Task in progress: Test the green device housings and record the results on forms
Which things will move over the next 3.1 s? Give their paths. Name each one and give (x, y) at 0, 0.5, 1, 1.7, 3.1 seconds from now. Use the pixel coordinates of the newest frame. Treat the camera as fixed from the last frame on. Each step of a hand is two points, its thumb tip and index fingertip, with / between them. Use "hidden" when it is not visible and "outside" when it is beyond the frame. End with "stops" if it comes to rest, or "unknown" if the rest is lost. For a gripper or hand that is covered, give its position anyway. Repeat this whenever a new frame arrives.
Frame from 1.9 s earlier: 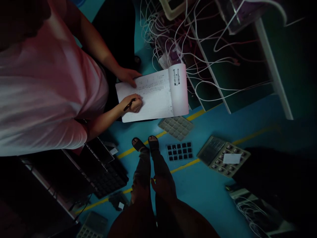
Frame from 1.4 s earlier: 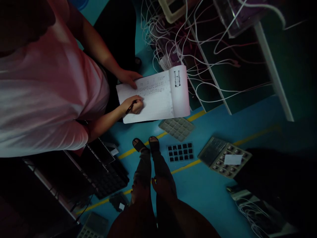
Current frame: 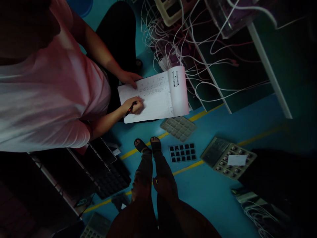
right hand: (151, 152)/(154, 145) (152, 160)/(156, 152) (157, 174)/(152, 164) (160, 169)/(156, 160) (157, 147)/(156, 146)

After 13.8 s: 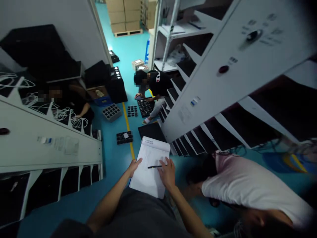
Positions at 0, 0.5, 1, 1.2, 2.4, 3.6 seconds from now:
blue clipboard with paper forms: (150, 168) (109, 141) (92, 119) (93, 109) (110, 47) (129, 16)
black pen: (155, 167) (116, 139) (131, 106) (133, 96) (139, 57) (136, 4)
left hand: (143, 158)/(143, 163) (98, 143)/(101, 144) (83, 123)/(86, 123) (84, 110)/(87, 111) (101, 45)/(104, 49) (122, 14)/(124, 20)
right hand: (159, 168)/(160, 162) (120, 138)/(118, 139) (131, 107)/(132, 108) (132, 97)/(133, 99) (137, 55)/(138, 60) (135, 4)/(135, 10)

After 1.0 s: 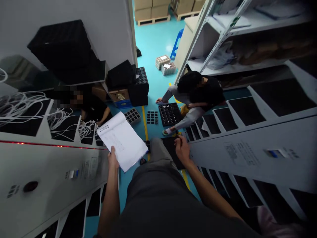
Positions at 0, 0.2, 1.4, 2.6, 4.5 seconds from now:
blue clipboard with paper forms: (123, 141) (126, 128) (152, 39) outside outside
black pen: (178, 137) (179, 121) (187, 59) outside outside
left hand: (114, 147)/(117, 147) (115, 131)/(119, 131) (141, 42)/(142, 47) outside/(167, 2) outside
right hand: (178, 140)/(177, 138) (179, 123)/(177, 123) (187, 57)/(184, 64) outside outside

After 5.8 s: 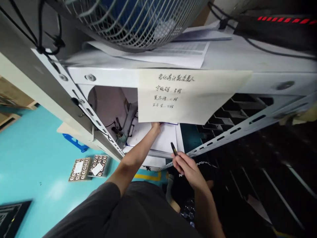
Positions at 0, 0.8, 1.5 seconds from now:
blue clipboard with paper forms: (168, 123) (145, 114) (145, 114)
black pen: (175, 151) (148, 155) (158, 145)
left hand: (157, 113)/(161, 115) (137, 142)/(139, 143) (138, 138)/(140, 140)
right hand: (176, 156)/(171, 157) (154, 161)/(154, 168) (155, 147)/(153, 144)

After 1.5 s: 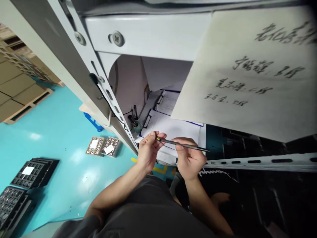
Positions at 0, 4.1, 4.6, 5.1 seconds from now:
blue-black bungee cord with hook: (99, 61) (99, 61) (99, 61) (100, 53)
right hand: (176, 146)/(175, 142) (89, 104)/(93, 104) (94, 100)/(97, 102) (95, 95)/(99, 99)

